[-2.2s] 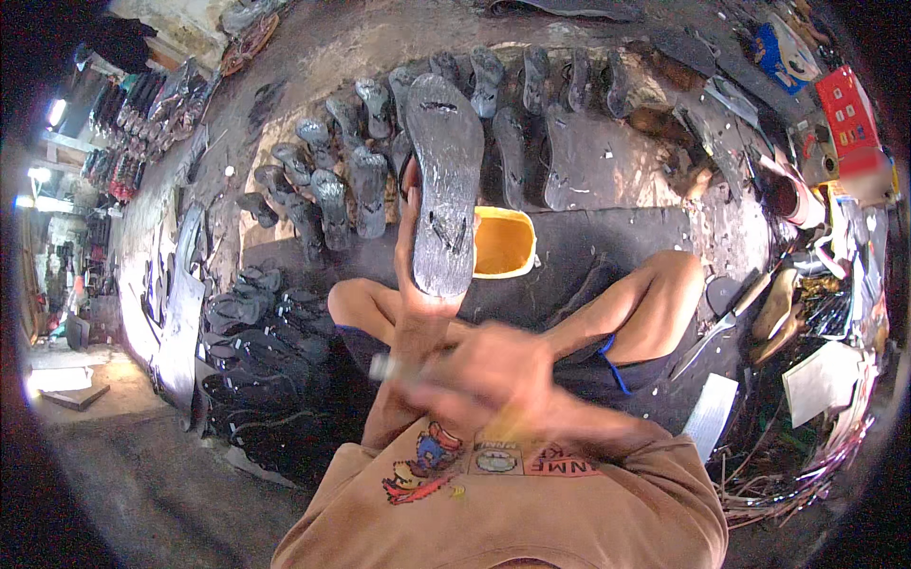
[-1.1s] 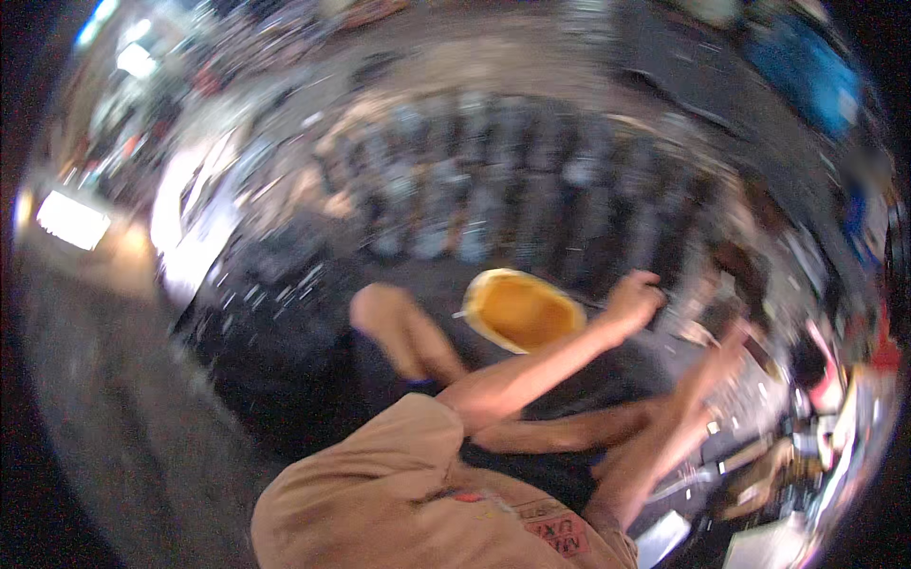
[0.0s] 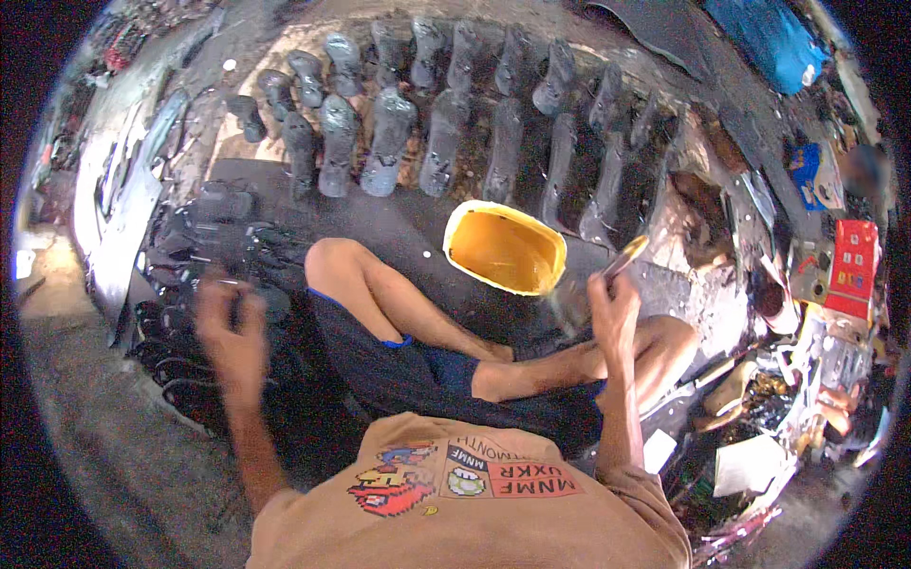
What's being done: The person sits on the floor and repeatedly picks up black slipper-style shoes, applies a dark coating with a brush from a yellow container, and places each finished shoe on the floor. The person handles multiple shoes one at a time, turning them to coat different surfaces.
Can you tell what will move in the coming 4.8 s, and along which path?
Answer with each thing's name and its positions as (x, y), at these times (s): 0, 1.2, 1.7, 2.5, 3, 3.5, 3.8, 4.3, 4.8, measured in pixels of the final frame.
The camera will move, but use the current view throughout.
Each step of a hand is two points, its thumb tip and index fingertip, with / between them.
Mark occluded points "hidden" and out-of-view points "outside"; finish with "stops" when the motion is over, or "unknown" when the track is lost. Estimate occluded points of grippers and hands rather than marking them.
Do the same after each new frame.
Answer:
wooden-handled brush: (598, 282) (689, 211) (685, 198) (640, 286) (703, 251) (656, 212) (664, 243) (656, 273) (576, 236)
black slipper: (223, 242) (539, 312) (604, 347) (645, 293) (637, 281) (611, 298) (151, 214) (247, 185) (268, 173)
left hand: (249, 303)/(243, 288) (409, 303)/(468, 308) (418, 318)/(476, 301) (499, 227)/(522, 186) (518, 241)/(527, 194) (480, 252)/(517, 238) (263, 158)/(288, 146) (266, 190)/(262, 177) (177, 231)/(165, 237)
right hand: (591, 280)/(598, 280) (616, 214)/(643, 207) (627, 200)/(647, 195) (545, 305)/(562, 288) (648, 236)/(666, 229) (596, 226)/(621, 209) (641, 232)/(645, 231) (625, 263)/(630, 268) (582, 257)/(592, 247)

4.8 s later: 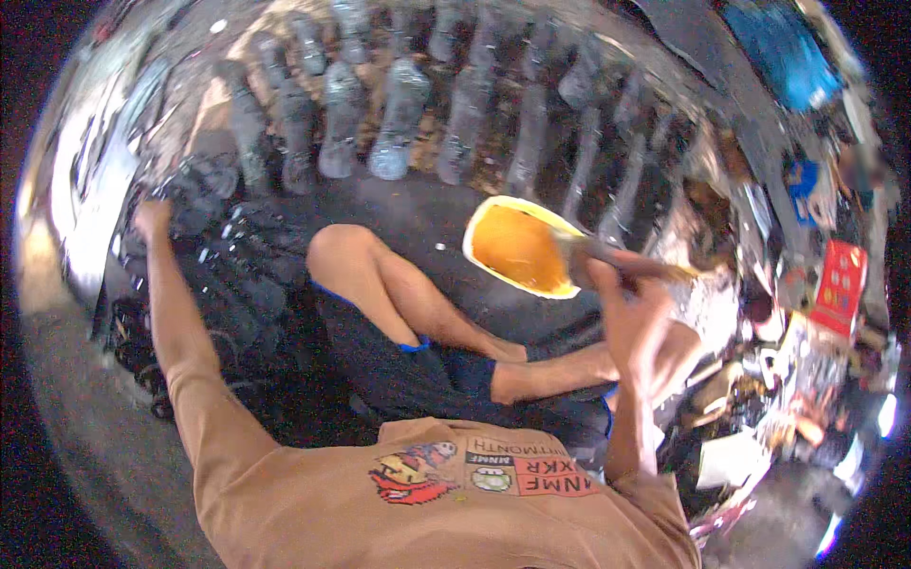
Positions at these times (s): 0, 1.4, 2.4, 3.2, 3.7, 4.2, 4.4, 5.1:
wooden-handled brush: (619, 262) (614, 293) (618, 380) (547, 457) (782, 307) (715, 458) (723, 428) (593, 278)
black slipper: (174, 216) (553, 291) (588, 246) (613, 253) (625, 334) (691, 271) (697, 280) (709, 288)
left hand: (192, 182)/(178, 187) (488, 311)/(533, 289) (547, 244)/(557, 212) (589, 308)/(590, 231) (548, 343)/(590, 306) (681, 272)/(681, 255) (684, 282)/(675, 272) (313, 200)/(299, 214)
right hand: (621, 284)/(632, 276) (595, 296)/(620, 281) (574, 383)/(590, 354) (609, 369)/(612, 351) (758, 292)/(758, 296) (717, 436)/(718, 431) (721, 426)/(732, 428) (581, 282)/(594, 277)

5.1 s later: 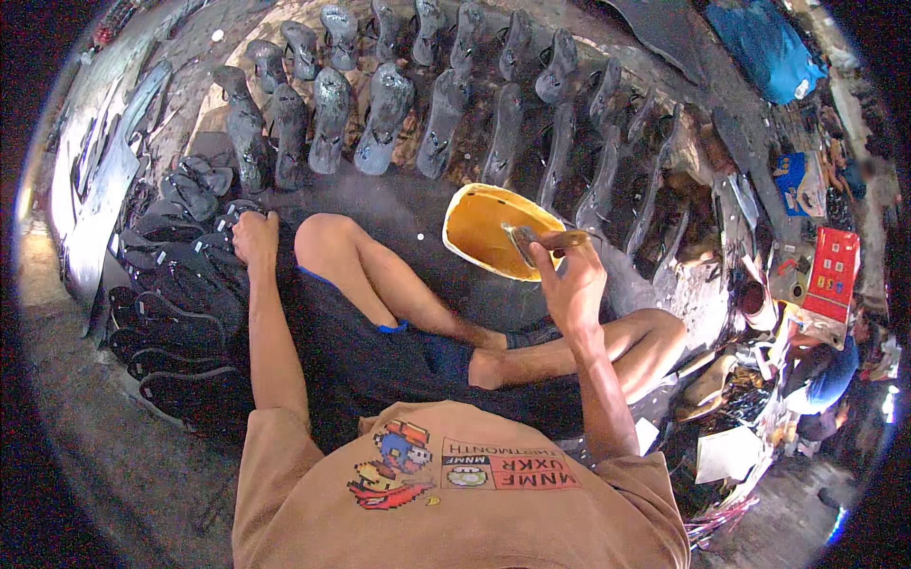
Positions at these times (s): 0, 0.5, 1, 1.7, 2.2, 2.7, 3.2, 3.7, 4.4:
wooden-handled brush: (548, 242) (557, 286) (644, 219) (684, 224) (485, 406) (563, 310) (667, 219) (661, 241) (626, 215)
black slipper: (242, 220) (287, 264) (396, 261) (470, 255) (513, 208) (524, 189) (530, 280) (518, 24) hidden
left hand: (270, 210)/(257, 226) (293, 306)/(286, 297) (368, 296)/(395, 263) (402, 293)/(447, 257) (493, 239)/(499, 186) (492, 215)/(492, 166) (505, 291)/(519, 262) (502, 21)/(512, 26) (160, 303)/(151, 318)
right hand: (537, 247)/(549, 241) (560, 277)/(570, 276) (645, 214)/(630, 197) (624, 210)/(643, 200) (489, 391)/(484, 373) (509, 318)/(532, 299) (624, 216)/(635, 207) (632, 226)/(637, 228) (629, 224)/(632, 226)

